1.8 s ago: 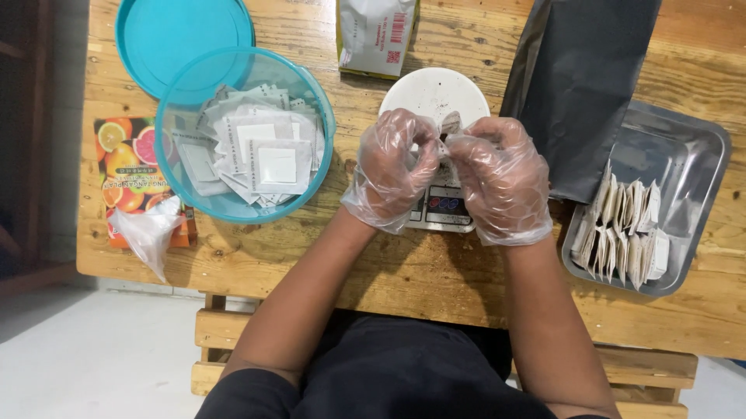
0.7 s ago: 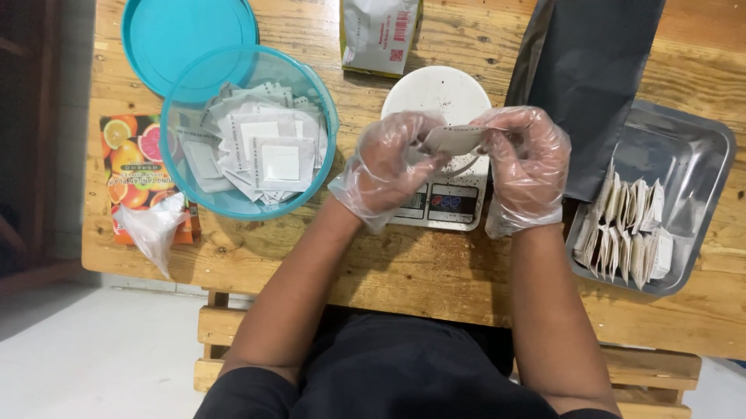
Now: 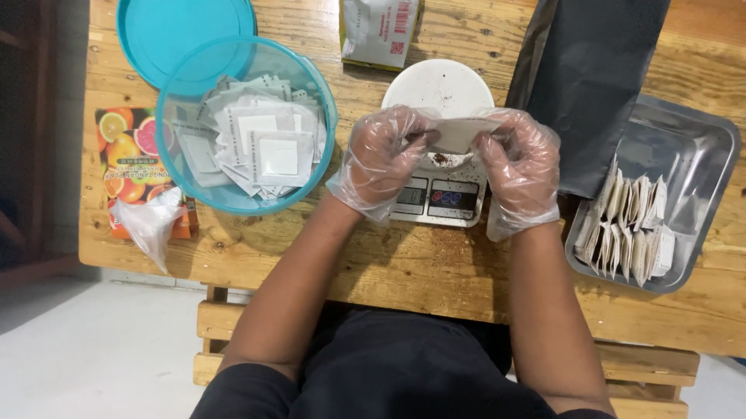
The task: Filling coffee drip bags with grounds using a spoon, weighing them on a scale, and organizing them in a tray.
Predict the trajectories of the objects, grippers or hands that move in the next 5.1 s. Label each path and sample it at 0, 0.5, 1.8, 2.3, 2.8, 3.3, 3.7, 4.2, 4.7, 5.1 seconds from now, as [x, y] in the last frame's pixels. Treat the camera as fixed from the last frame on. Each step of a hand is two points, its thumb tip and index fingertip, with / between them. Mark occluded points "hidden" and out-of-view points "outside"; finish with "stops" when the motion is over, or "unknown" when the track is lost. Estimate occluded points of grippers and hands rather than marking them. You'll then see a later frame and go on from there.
white drip coffee bag: [456, 134] [450, 119] [440, 119] [440, 119] [441, 119] [465, 116] [516, 128] [675, 172] [739, 169] outside
left hand: [428, 126]/[432, 132] [428, 122]/[428, 127] [404, 117]/[402, 114] [410, 115]/[404, 105] [422, 111]/[415, 97] [444, 105]/[439, 104] [490, 118]/[489, 117] [647, 157]/[658, 153] [721, 151]/[731, 147] outside
right hand: [481, 129]/[481, 127] [467, 122]/[474, 119] [482, 115]/[486, 109] [475, 114]/[478, 106] [465, 114]/[469, 108] [484, 115]/[490, 110] [537, 123]/[545, 123] [678, 175]/[689, 175] [729, 183]/outside outside

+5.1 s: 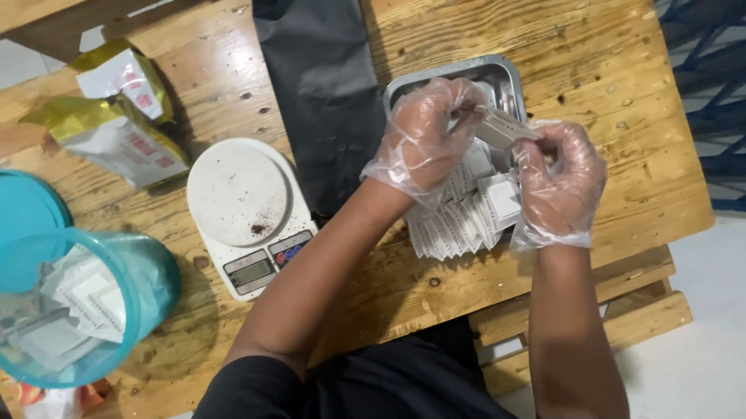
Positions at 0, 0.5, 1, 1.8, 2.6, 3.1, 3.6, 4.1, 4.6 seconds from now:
white drip coffee bag: [500, 129] [496, 149] [494, 142] [495, 156] hidden hidden hidden hidden hidden
left hand: [476, 107]/[479, 111] [475, 135]/[487, 137] [471, 133]/[478, 137] [484, 161]/[485, 143] [482, 159]/[485, 144] [481, 164]/[480, 151] [487, 163]/[481, 158] [386, 186]/[380, 176] [212, 243]/[210, 235]
right hand: [524, 141]/[528, 138] [514, 164]/[507, 167] [525, 159]/[513, 140] [495, 174]/[499, 161] [497, 173]/[497, 164] [495, 171]/[497, 162] [500, 167]/[503, 154] [398, 185]/[396, 168] [233, 232]/[225, 218]

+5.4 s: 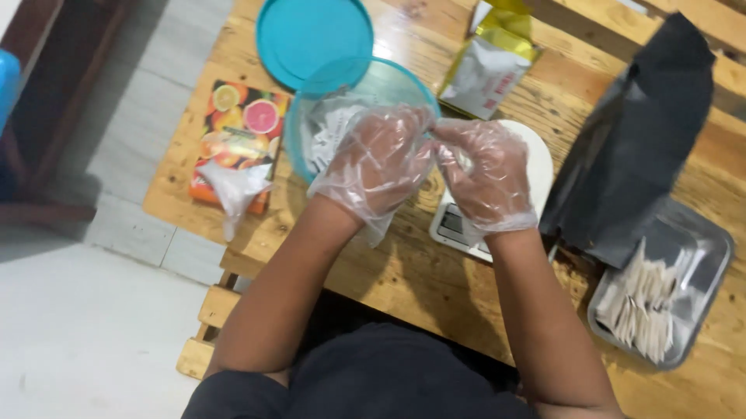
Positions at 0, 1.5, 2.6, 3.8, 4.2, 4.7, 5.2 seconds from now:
left hand: [450, 142]/[436, 131] [374, 141]/[374, 144] [381, 130]/[369, 103] [394, 133]/[400, 99] [398, 142]/[394, 112] [385, 140]/[379, 97] [376, 112]/[383, 104]
right hand: [436, 145]/[432, 132] [415, 158]/[413, 142] [394, 148]/[400, 118] [405, 140]/[411, 103] [406, 138]/[414, 104] [403, 138]/[416, 110] [403, 136]/[416, 114]

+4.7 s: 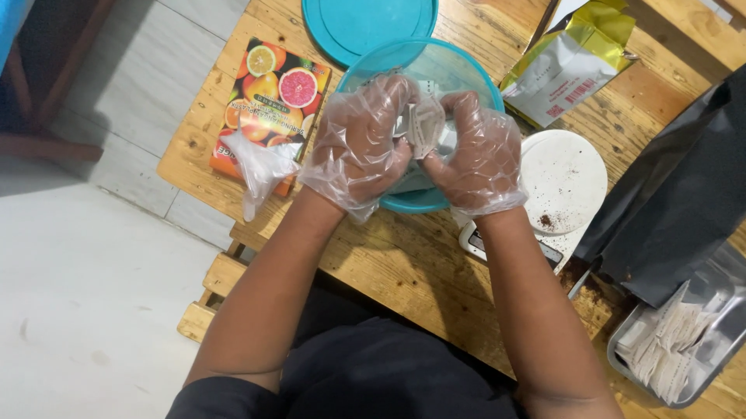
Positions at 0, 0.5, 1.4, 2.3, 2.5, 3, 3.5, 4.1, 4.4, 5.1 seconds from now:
white drip coffee bag: [424, 126] [419, 127] [417, 130] [422, 130] [420, 130] [424, 130] [422, 128] [424, 128] [457, 133] [565, 163]
left hand: [404, 138]/[403, 91] [398, 108]/[407, 99] [408, 118]/[410, 105] [406, 138]/[410, 107] [397, 129]/[408, 105] [407, 130]/[406, 101] [379, 112]/[399, 99] [392, 126]/[406, 86] [434, 126]/[447, 108] [510, 153]/[558, 125]
right hand: [424, 139]/[443, 109] [425, 138]/[443, 115] [417, 139]/[435, 112] [425, 151]/[437, 111] [424, 144]/[437, 113] [421, 135]/[442, 110] [425, 138]/[441, 109] [432, 149]/[443, 109] [456, 138]/[470, 112] [563, 177]/[590, 144]

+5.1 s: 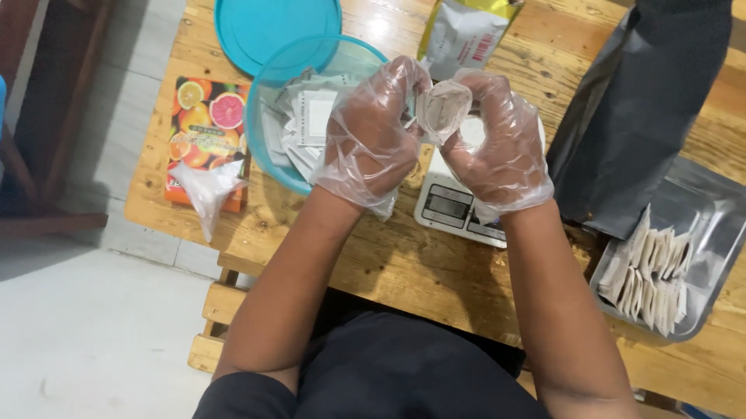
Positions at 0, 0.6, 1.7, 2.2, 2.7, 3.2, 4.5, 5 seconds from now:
white drip coffee bag: [444, 109] [535, 148] [540, 237] [527, 233] [527, 242] [531, 248] [531, 241] [524, 243]
metal spoon: [547, 233] [547, 233] [547, 233] [547, 233] [550, 225] [566, 234] [552, 223] [557, 259]
left hand: [397, 114]/[420, 75] [490, 146]/[521, 123] [514, 228]/[528, 211] [504, 239]/[512, 222] [505, 245]/[516, 227] [506, 247]/[518, 231] [506, 242]/[519, 224] [498, 244]/[513, 227]
right hand: [450, 123]/[457, 85] [536, 164]/[551, 129] [539, 241]/[554, 225] [587, 261]/[596, 242] [540, 250]/[548, 256] [561, 251]/[566, 243] [552, 244]/[550, 234] [570, 299]/[563, 284]

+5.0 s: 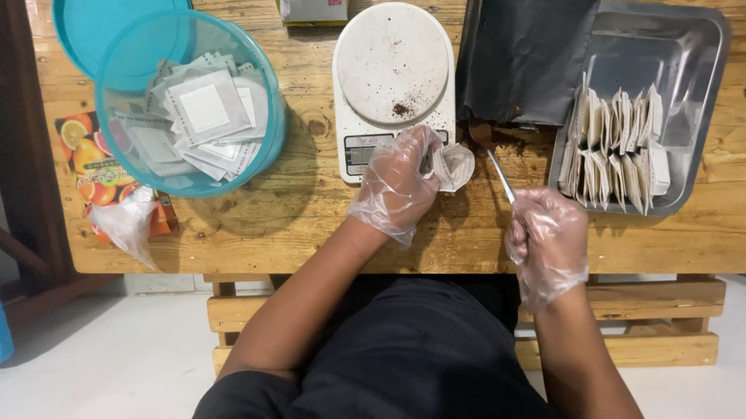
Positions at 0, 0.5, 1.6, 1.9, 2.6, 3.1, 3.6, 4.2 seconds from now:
white drip coffee bag: [455, 166] [457, 155] [462, 162] [470, 161] [460, 156] [455, 155] [452, 153] [457, 158]
metal spoon: [499, 171] [517, 189] [495, 169] [489, 163] [540, 154] [495, 162] [492, 129] [509, 161]
left hand: [430, 176]/[437, 153] [431, 168]/[436, 146] [455, 168]/[455, 144] [449, 165]/[452, 143] [434, 168]/[439, 144] [435, 168]/[433, 144] [429, 161]/[428, 137] [433, 169]/[434, 146]
right hand: [523, 209]/[513, 195] [549, 230]/[542, 226] [482, 161]/[468, 152] [502, 157]/[493, 145] [556, 173]/[550, 174] [501, 184]/[498, 178] [499, 142]/[504, 137] [528, 195]/[538, 192]

